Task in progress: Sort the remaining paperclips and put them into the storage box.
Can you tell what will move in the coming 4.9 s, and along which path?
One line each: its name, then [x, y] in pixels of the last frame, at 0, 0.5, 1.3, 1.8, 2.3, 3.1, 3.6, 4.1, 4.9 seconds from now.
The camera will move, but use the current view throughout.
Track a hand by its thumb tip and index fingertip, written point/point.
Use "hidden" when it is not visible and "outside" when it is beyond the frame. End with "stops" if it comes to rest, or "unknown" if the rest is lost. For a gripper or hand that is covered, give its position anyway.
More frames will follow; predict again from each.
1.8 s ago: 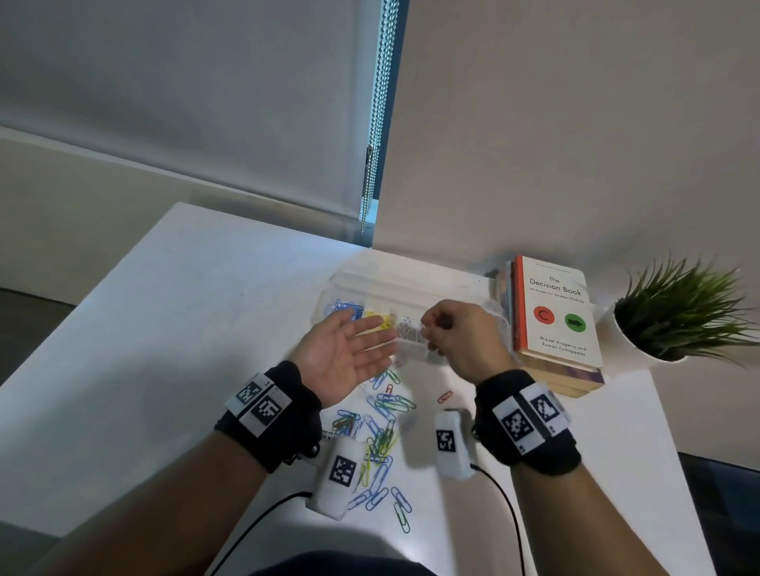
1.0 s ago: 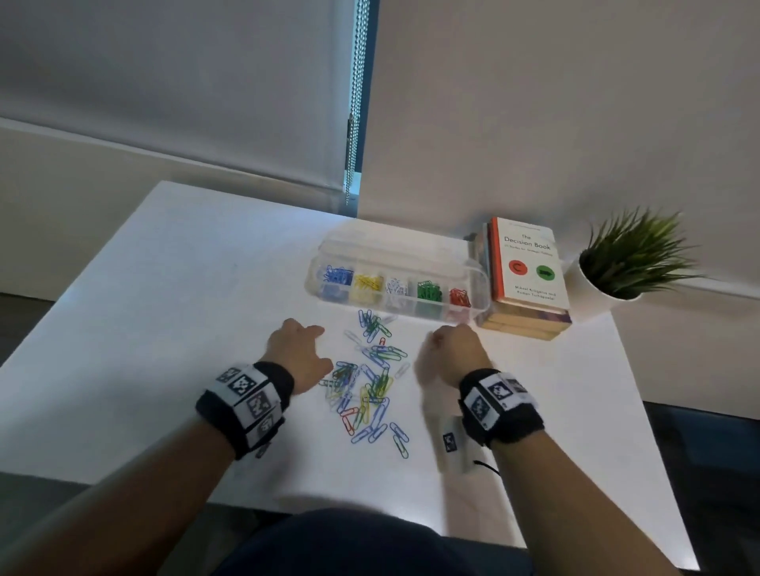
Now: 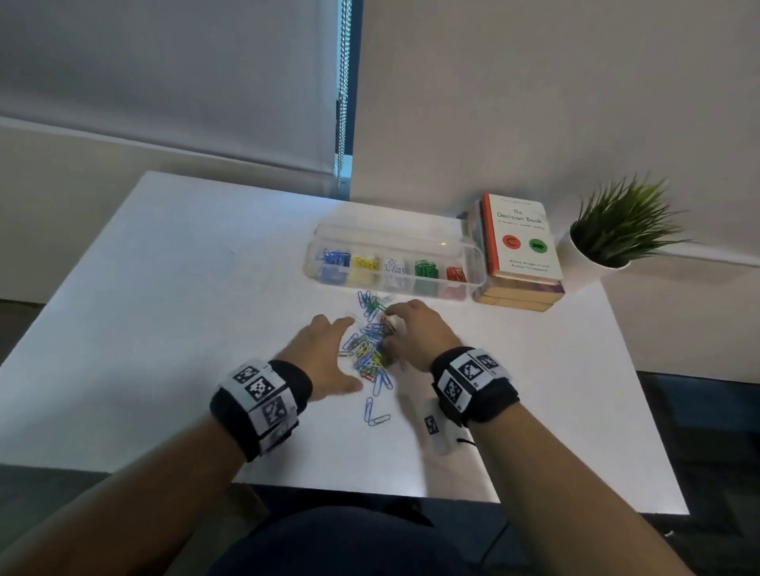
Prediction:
handful of mixed coloured paperclips: hidden hidden hidden hidden [374, 282] [361, 290] stops
yellow paperclip: hidden hidden hidden hidden hidden [364, 285] [364, 281] [374, 268] [383, 252]
left hand: [364, 384]/[352, 314] [377, 371]/[368, 308] [352, 317]/[352, 295] [350, 309]/[351, 295] [357, 261]/[386, 270] [366, 267]/[393, 261] [359, 266]/[387, 260] [357, 264]/[383, 259] [379, 264]/[386, 269]
right hand: [387, 339]/[385, 311] [393, 344]/[371, 327] [364, 358]/[345, 324] [383, 336]/[366, 336] [370, 290]/[355, 279] [390, 266]/[381, 260] [383, 278]/[380, 286] [391, 260]/[392, 267] [403, 252]/[393, 252]

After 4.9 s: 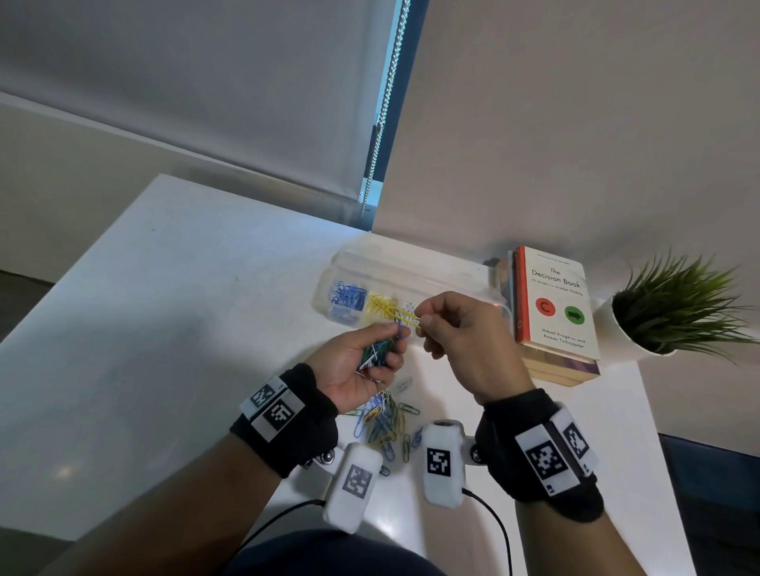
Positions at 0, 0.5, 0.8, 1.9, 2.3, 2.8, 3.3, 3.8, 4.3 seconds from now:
handful of mixed coloured paperclips: [375, 354] [367, 350] [365, 353] [375, 357] [374, 349] [380, 350] [379, 356] [376, 363] [350, 344]
yellow paperclip: [405, 316] [412, 322] [412, 337] [426, 333] [422, 330] [419, 341] [424, 337] [449, 318] [429, 303]
blue paperclip: hidden hidden hidden hidden hidden hidden [420, 333] [418, 341] [377, 320]
left hand: [398, 328]/[405, 334] [391, 328]/[396, 334] [393, 337]/[392, 343] [406, 340]/[409, 350] [404, 331]/[405, 338] [407, 331]/[400, 342] [407, 340]/[407, 350] [404, 347]/[401, 357] [372, 327]/[374, 334]
right hand: [427, 319]/[417, 318] [437, 319]/[421, 318] [434, 326]/[420, 330] [448, 324]/[437, 327] [413, 336]/[421, 322] [442, 321]/[434, 332] [439, 321]/[435, 321] [466, 305]/[467, 308] [447, 300]/[447, 303]

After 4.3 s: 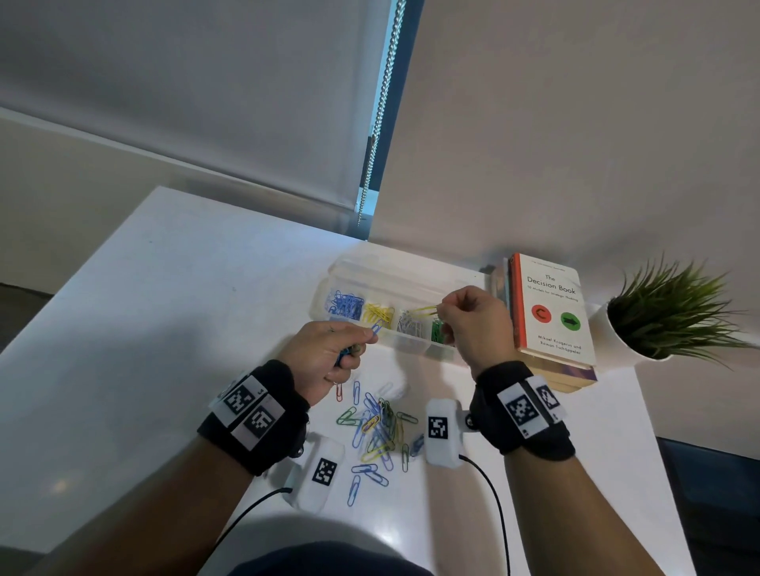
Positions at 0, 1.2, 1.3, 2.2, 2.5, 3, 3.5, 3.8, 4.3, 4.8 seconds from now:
handful of mixed coloured paperclips: [347, 354] [322, 350] [320, 350] [351, 365] [347, 367] [349, 366] [364, 360] [358, 346] [361, 343] [363, 349]
blue paperclip: [374, 329] [358, 291] [352, 291] hidden hidden hidden hidden hidden hidden hidden
green paperclip: hidden hidden hidden [372, 332] [378, 326] [389, 317] [400, 309] [465, 300] hidden hidden
left hand: [369, 336]/[371, 344] [319, 313]/[354, 334] [312, 312]/[350, 333] [342, 302]/[388, 357] [326, 298]/[380, 345] [330, 295]/[380, 340] [352, 298]/[400, 350] [355, 313]/[389, 322] [360, 313]/[391, 313] [359, 318]/[395, 313]
right hand: [443, 309]/[443, 311] [369, 288]/[365, 287] [360, 288]/[355, 290] [393, 326]/[380, 323] [361, 354]/[356, 350] [361, 347]/[358, 346] [397, 323]/[400, 332] [459, 309]/[461, 319] [428, 316]/[428, 321] [381, 348]/[378, 338]

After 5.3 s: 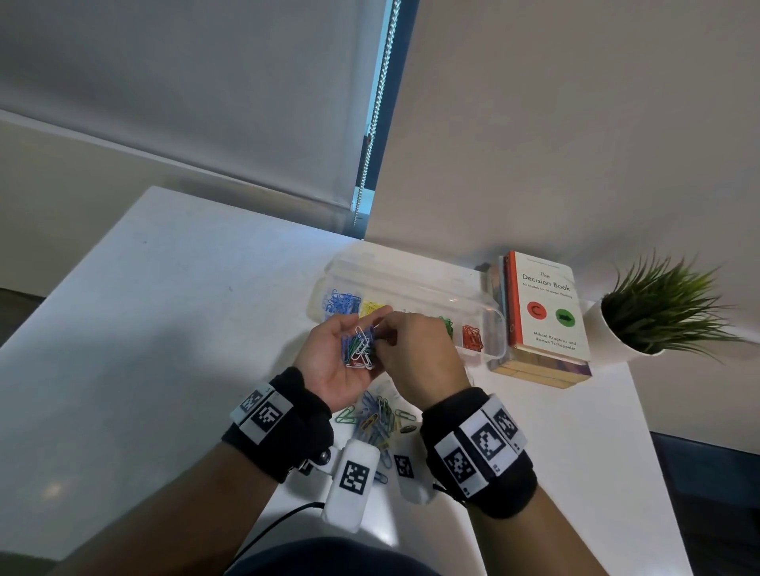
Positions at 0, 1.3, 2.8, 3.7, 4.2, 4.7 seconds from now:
handful of mixed coloured paperclips: [360, 348] [340, 354] [348, 375] [350, 356] [328, 357] [341, 353]
left hand: [356, 319]/[391, 313] [335, 313]/[378, 326] [322, 300]/[388, 331] [344, 311]/[382, 331] [321, 316]/[361, 334] [329, 309]/[378, 327]
right hand: [380, 337]/[369, 333] [362, 331]/[358, 331] [345, 343]/[341, 338] [373, 316]/[374, 318] [363, 291]/[356, 290] [366, 324]/[357, 323]

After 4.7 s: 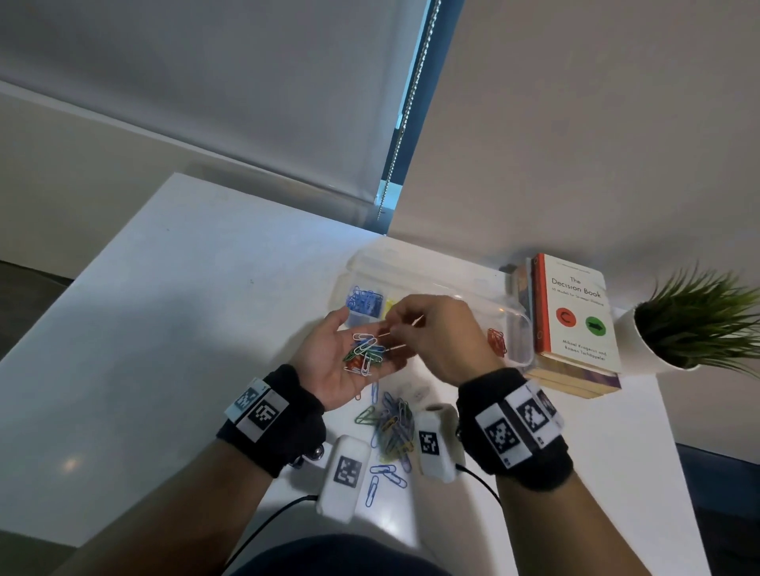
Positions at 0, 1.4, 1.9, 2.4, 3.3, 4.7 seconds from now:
handful of mixed coloured paperclips: [365, 354] [376, 372] [377, 381] [379, 378] [376, 376] [370, 374]
white paperclip: hidden [385, 357] [386, 362] [399, 354] [409, 352] [402, 347]
left hand: [353, 308]/[404, 329] [374, 315]/[416, 350] [381, 321]/[422, 360] [385, 319]/[425, 360] [384, 325]/[422, 354] [380, 337]/[416, 348]
right hand: [392, 326]/[384, 324] [399, 351]/[396, 353] [391, 358]/[389, 360] [405, 354]/[399, 357] [415, 353]/[405, 356] [410, 350]/[411, 357]

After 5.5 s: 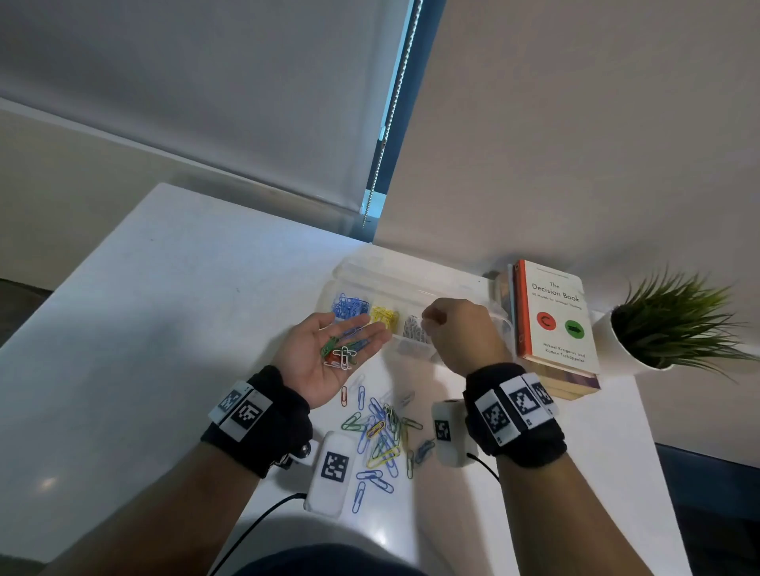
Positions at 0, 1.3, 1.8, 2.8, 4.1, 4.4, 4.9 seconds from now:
white paperclip: [344, 356] [363, 347] [429, 317] hidden hidden hidden hidden
left hand: [339, 314]/[372, 319] [347, 313]/[380, 315] [343, 313]/[375, 315] [345, 320]/[381, 317] [349, 311]/[388, 326] [350, 312]/[392, 333] [347, 309]/[387, 329]
right hand: [429, 318]/[419, 321] [373, 349]/[374, 356] [442, 317]/[433, 320] [367, 350]/[360, 349] [374, 325]/[364, 321] [373, 334]/[366, 333] [382, 330]/[380, 334]

